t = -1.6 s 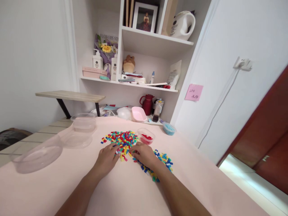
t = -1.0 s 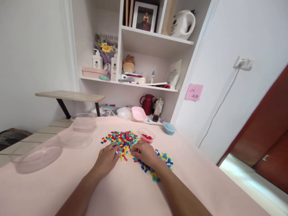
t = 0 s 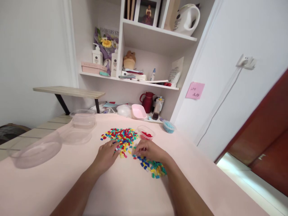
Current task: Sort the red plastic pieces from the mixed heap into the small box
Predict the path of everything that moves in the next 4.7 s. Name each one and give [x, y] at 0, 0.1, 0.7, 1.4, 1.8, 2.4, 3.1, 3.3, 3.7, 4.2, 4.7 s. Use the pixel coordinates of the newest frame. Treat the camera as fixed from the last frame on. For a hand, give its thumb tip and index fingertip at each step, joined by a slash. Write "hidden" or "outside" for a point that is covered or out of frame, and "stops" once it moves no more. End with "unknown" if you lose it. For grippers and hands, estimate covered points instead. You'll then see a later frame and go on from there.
small red plastic piece: [135, 158] [134, 158] [134, 156] [149, 131] hidden hidden hidden hidden hidden hidden hidden
left hand: [118, 150]/[120, 145] [118, 150]/[120, 145] [118, 150]/[120, 145] [116, 149]/[120, 145] [114, 148]/[120, 145] [117, 150]/[120, 145] [116, 150]/[120, 145] [117, 150]/[120, 145] [114, 148]/[120, 145] stops
right hand: [137, 156]/[133, 156] [136, 158]/[131, 158] [136, 158]/[132, 156] [150, 131]/[148, 129] [131, 149]/[126, 149] [133, 150]/[127, 150] [130, 149]/[129, 149] [143, 135]/[141, 134] [150, 131]/[146, 130] [126, 160]/[122, 154] [133, 151]/[128, 150]

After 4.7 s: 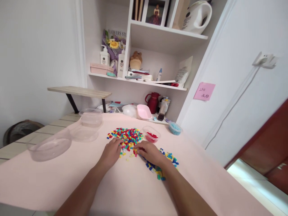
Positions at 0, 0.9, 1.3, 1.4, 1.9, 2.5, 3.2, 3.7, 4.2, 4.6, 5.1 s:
small red plastic piece: [135, 155] [135, 155] [135, 155] [135, 155] [154, 128] hidden hidden hidden hidden hidden hidden
small red plastic piece: hidden hidden hidden hidden hidden hidden [131, 152] [131, 152] [131, 152] [131, 153] [137, 143]
left hand: [119, 146]/[125, 143] [119, 145]/[124, 143] [119, 145]/[124, 143] [119, 145]/[124, 143] [119, 145]/[124, 142] [119, 144]/[124, 142] [119, 144]/[124, 143] [119, 144]/[125, 144] [119, 144]/[125, 145] [120, 144]/[125, 144] [115, 136]/[119, 137]
right hand: [138, 151]/[134, 150] [137, 150]/[135, 152] [137, 152]/[132, 152] [136, 152]/[132, 153] [155, 129]/[152, 128] [137, 145]/[131, 145] [137, 150]/[131, 147] [138, 145]/[136, 145] [161, 130]/[157, 128] [135, 150]/[130, 150] [140, 143]/[136, 144]

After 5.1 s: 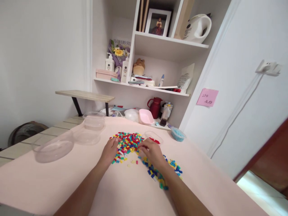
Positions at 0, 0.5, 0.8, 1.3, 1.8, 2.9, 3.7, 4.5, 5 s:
left hand: [117, 140]/[121, 141] [122, 140]/[124, 144] [109, 134]/[117, 137] [106, 136]/[115, 138] [122, 139]/[125, 143] [124, 139]/[127, 143] [124, 139]/[126, 143] [116, 134]/[122, 140] [116, 134]/[121, 139]
right hand: [141, 147]/[138, 148] [163, 135]/[161, 132] [137, 151]/[132, 147] [119, 175]/[115, 167] [132, 158]/[126, 155] [134, 163]/[128, 162] [158, 135]/[156, 134] [121, 180]/[117, 163] [133, 157]/[128, 156]

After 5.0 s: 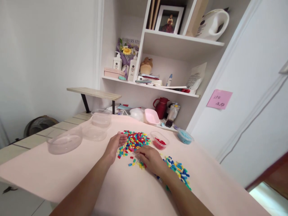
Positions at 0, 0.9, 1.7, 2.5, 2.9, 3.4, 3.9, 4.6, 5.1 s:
small red plastic piece: hidden hidden hidden hidden [145, 153] [145, 153] [165, 134] hidden hidden
left hand: [123, 131]/[127, 137] [124, 133]/[127, 137] [113, 131]/[121, 132] [113, 132]/[120, 132] [113, 132]/[120, 132] [116, 133]/[122, 133] [118, 133]/[123, 134] stops
right hand: [139, 155]/[133, 154] [149, 144]/[147, 144] [123, 179]/[119, 157] [147, 157]/[142, 156] [151, 153]/[147, 153] [147, 152]/[145, 153] [167, 135]/[163, 132] [151, 146]/[146, 143] [149, 150]/[142, 149]

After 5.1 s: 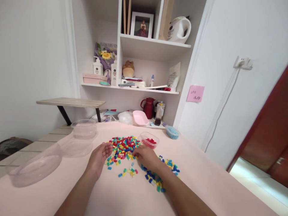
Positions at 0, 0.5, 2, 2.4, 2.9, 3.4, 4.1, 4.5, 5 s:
left hand: [106, 144]/[111, 144] [107, 144]/[111, 145] [114, 146]/[115, 148] [115, 146]/[115, 148] [108, 143]/[113, 146] [103, 145]/[108, 145] stops
right hand: [139, 155]/[132, 155] [140, 160]/[135, 157] [156, 136]/[154, 136] [158, 135]/[156, 131] [137, 152]/[133, 153] [129, 167]/[124, 161] [125, 169]/[121, 160] [123, 170]/[121, 170] [125, 171]/[125, 171]

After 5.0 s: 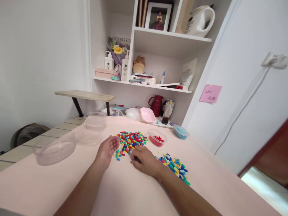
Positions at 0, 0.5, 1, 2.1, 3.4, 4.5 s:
left hand: [113, 137]/[118, 137] [114, 137]/[118, 137] [115, 139]/[119, 138] [125, 153]/[128, 149] [125, 154]/[136, 153] [128, 152]/[134, 153]
right hand: [133, 164]/[134, 163] [155, 154]/[154, 154] [155, 165]/[155, 164] [150, 159]/[149, 158] [144, 155]/[141, 154] [166, 132]/[160, 131]

